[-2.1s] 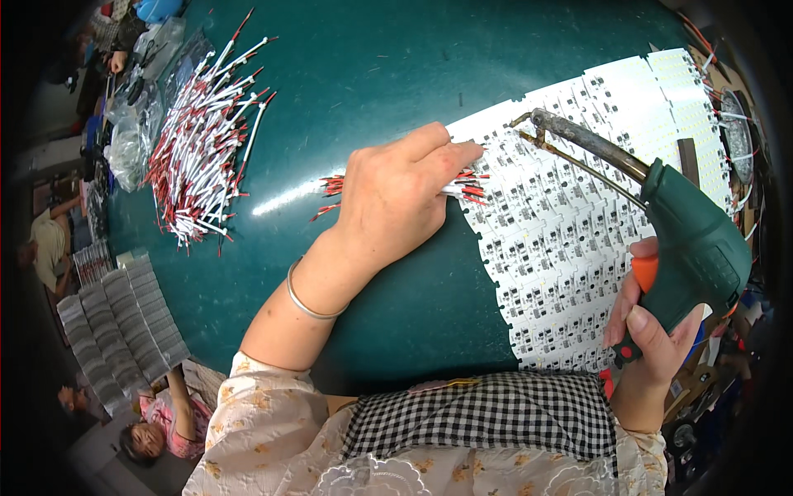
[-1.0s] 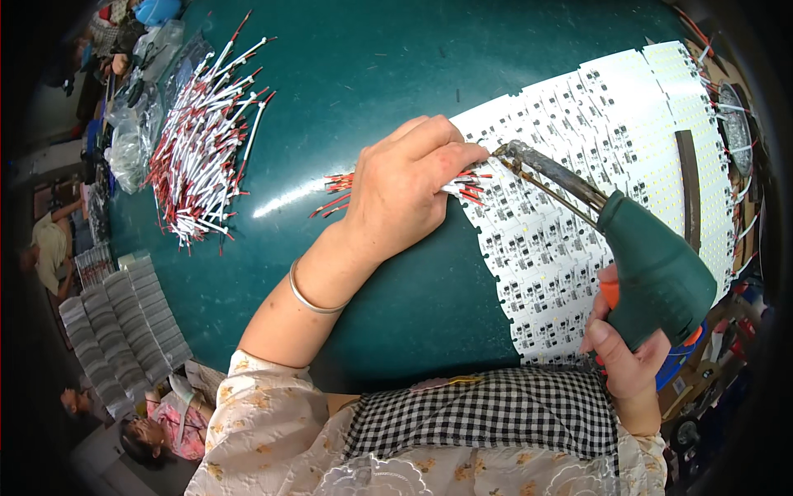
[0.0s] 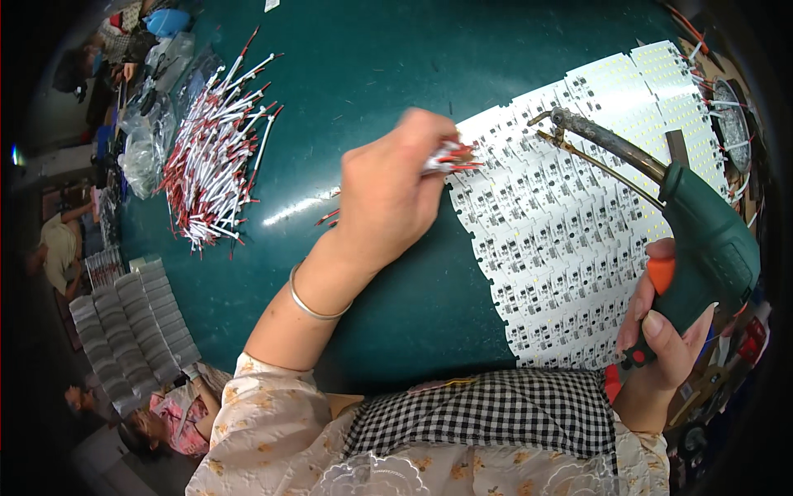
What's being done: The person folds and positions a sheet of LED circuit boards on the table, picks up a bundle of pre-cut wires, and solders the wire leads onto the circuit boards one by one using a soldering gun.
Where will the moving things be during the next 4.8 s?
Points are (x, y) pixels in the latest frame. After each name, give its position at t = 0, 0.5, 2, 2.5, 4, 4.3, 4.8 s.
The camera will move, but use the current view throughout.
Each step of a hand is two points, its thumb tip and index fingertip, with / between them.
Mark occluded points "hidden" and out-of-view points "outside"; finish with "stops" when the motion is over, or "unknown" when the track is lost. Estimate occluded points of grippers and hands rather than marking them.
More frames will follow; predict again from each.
green soldering gun: (696, 213) (686, 190) (672, 186) (661, 207) (650, 213) (632, 217) (659, 218)
left hand: (427, 149)/(442, 139) (438, 148)/(475, 129) (429, 159)/(464, 132) (446, 155)/(482, 136) (436, 156)/(476, 138) (438, 157)/(472, 141) (447, 160)/(475, 144)
right hand: (656, 313)/(663, 240) (648, 292)/(649, 226) (625, 282)/(636, 217) (619, 295)/(634, 236) (608, 297)/(625, 249) (589, 302)/(607, 258) (606, 302)/(627, 248)

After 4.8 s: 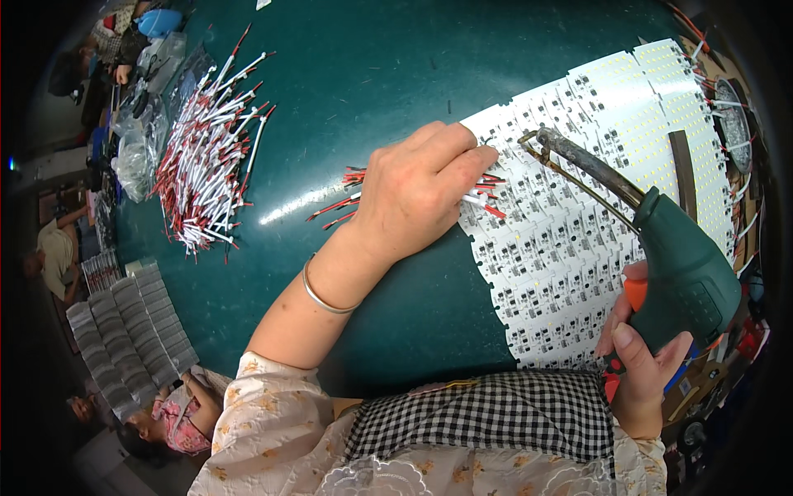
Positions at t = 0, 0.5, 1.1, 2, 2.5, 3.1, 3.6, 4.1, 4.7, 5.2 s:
green soldering gun: (670, 237) (740, 239) (723, 217) (734, 213) (727, 208) (698, 191) (668, 191) (697, 190) (703, 222) (674, 225)
small bundle of red and white wires: (411, 195) (429, 184) (441, 175) (454, 160) (455, 175) (440, 165) (433, 165) (431, 166) (441, 163) (438, 165)
left hand: (455, 170)/(486, 154) (471, 159)/(508, 96) (497, 135)/(507, 127) (519, 137)/(522, 121) (482, 153)/(532, 129) (468, 144)/(518, 122) (459, 144)/(507, 121) (464, 144)/(507, 123) (473, 143)/(525, 126) (477, 143)/(521, 132)
right hand: (615, 322)/(636, 264) (689, 335)/(696, 261) (688, 306)/(690, 240) (710, 296)/(705, 235) (702, 298)/(697, 234) (662, 287)/(669, 221) (636, 279)/(648, 231) (663, 274)/(665, 220) (673, 298)/(677, 247) (635, 308)/(650, 257)

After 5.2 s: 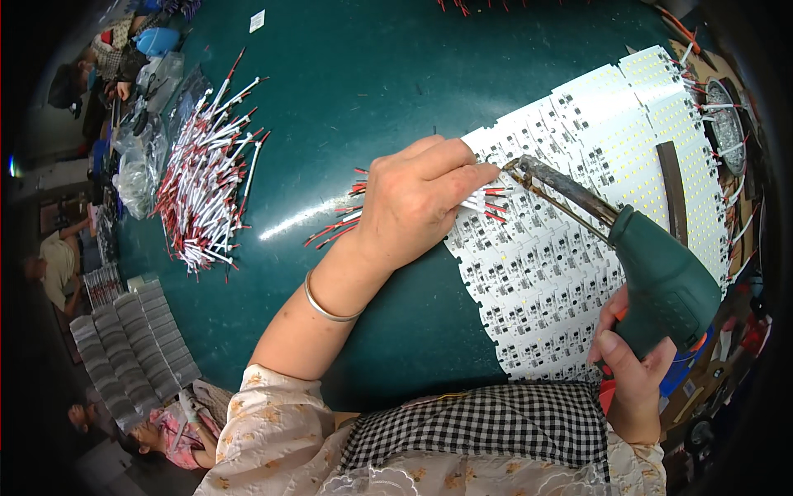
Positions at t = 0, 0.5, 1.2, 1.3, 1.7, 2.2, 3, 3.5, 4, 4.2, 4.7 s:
green soldering gun: (648, 252) (672, 256) (648, 235) (642, 231) (662, 227) (752, 251) (718, 216) (697, 199) (673, 194) (669, 192) (699, 192)
small bundle of red and white wires: (410, 205) (415, 211) (414, 215) (413, 213) (412, 210) (412, 212) (450, 186) (452, 187) (445, 182) stops
left hand: (448, 180)/(489, 170) (453, 185)/(492, 175) (456, 186)/(491, 169) (455, 185)/(490, 168) (456, 183)/(487, 166) (476, 178)/(495, 163) (483, 157)/(516, 142) (484, 163)/(523, 138) (478, 159)/(519, 131) (478, 158)/(517, 133) (478, 159)/(515, 136)
right hand: (604, 335)/(623, 283) (612, 338)/(634, 283) (601, 336)/(625, 272) (600, 329)/(623, 266) (613, 316)/(630, 254) (699, 360)/(719, 275) (690, 308)/(692, 240) (674, 288)/(676, 227) (639, 295)/(653, 229) (641, 282)/(653, 222) (671, 275)/(674, 227)

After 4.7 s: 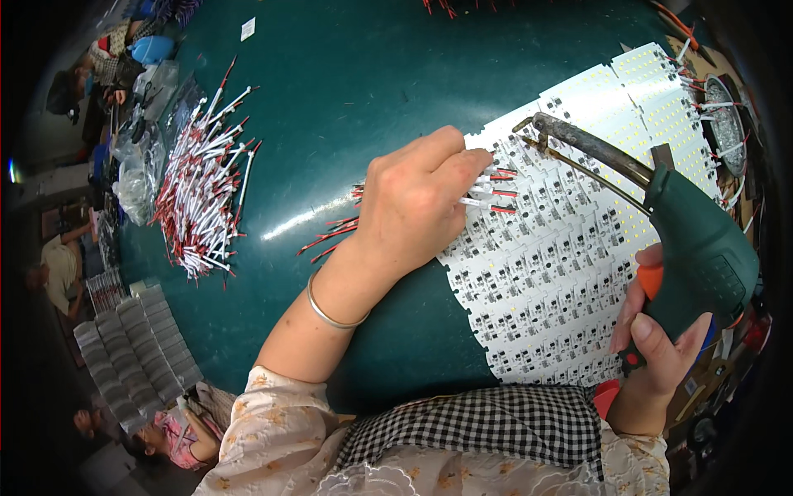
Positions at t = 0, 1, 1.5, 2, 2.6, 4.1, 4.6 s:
green soldering gun: (684, 216) (665, 252) (643, 263) (719, 262) (720, 262) (670, 225) (691, 222)
small bundle of red and white wires: (411, 207) (421, 209) (421, 214) (424, 223) (434, 222) (425, 221) (427, 218)
left hand: (448, 180)/(484, 158) (460, 181)/(498, 172) (466, 189)/(498, 176) (465, 198)/(508, 182) (470, 188)/(534, 140) (456, 194)/(505, 163) (457, 194)/(506, 164)
right hand: (642, 307)/(656, 249) (624, 341)/(640, 285) (598, 350)/(619, 297) (671, 356)/(684, 282) (675, 367)/(685, 284) (622, 323)/(640, 260) (644, 321)/(657, 255)

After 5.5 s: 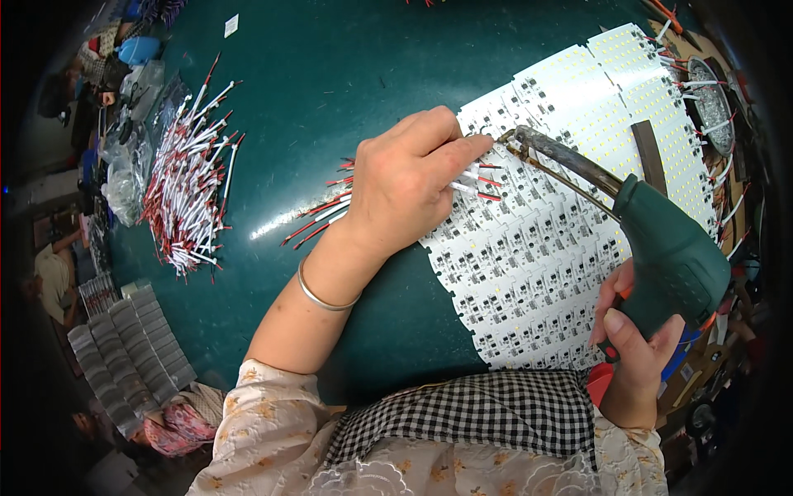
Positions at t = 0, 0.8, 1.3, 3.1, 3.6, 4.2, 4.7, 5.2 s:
green soldering gun: (654, 223) (736, 229) (717, 212) (666, 176) (704, 192) (681, 215) (689, 221) (760, 229)
small bundle of red and white wires: (396, 192) (407, 200) (423, 181) (410, 168) (413, 166) (420, 175) (422, 176) (433, 165)
left hand: (429, 163)/(482, 139) (447, 173)/(504, 147) (488, 135)/(496, 124) (461, 130)/(496, 115) (461, 131)/(500, 112) (484, 141)/(512, 133) (479, 143)/(516, 131) (503, 122)/(534, 104)
right hand: (611, 311)/(625, 262) (693, 339)/(705, 254) (681, 318)/(680, 237) (637, 268)/(645, 224) (666, 293)/(670, 221) (644, 309)/(655, 246) (647, 304)/(656, 258) (716, 319)/(722, 243)

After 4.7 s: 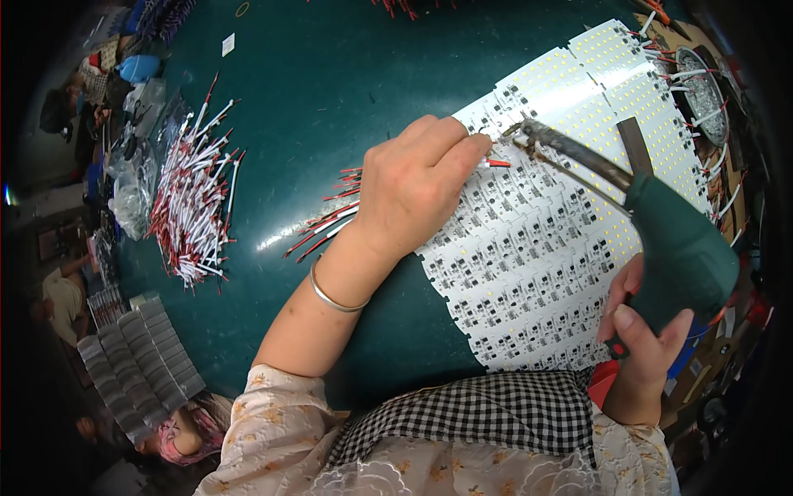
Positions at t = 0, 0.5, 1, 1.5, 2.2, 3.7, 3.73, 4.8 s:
green soldering gun: (665, 219) (746, 222) (717, 181) (707, 171) (664, 168) (661, 206) (663, 206) (741, 189)
small bundle of red and white wires: (398, 192) (399, 184) (428, 165) (417, 161) (402, 167) (408, 170) (409, 170) (417, 169)
left hand: (451, 157)/(483, 144) (465, 138)/(490, 119) (478, 118)/(516, 103) (463, 118)/(507, 101) (451, 123)/(493, 103) (467, 126)/(501, 114) (468, 126)/(502, 115) (494, 104)/(522, 79)
right hand: (620, 306)/(634, 258) (694, 321)/(705, 239) (687, 282)/(690, 207) (683, 269)/(680, 202) (630, 273)/(641, 215) (621, 303)/(639, 247) (623, 306)/(639, 249) (710, 302)/(716, 218)

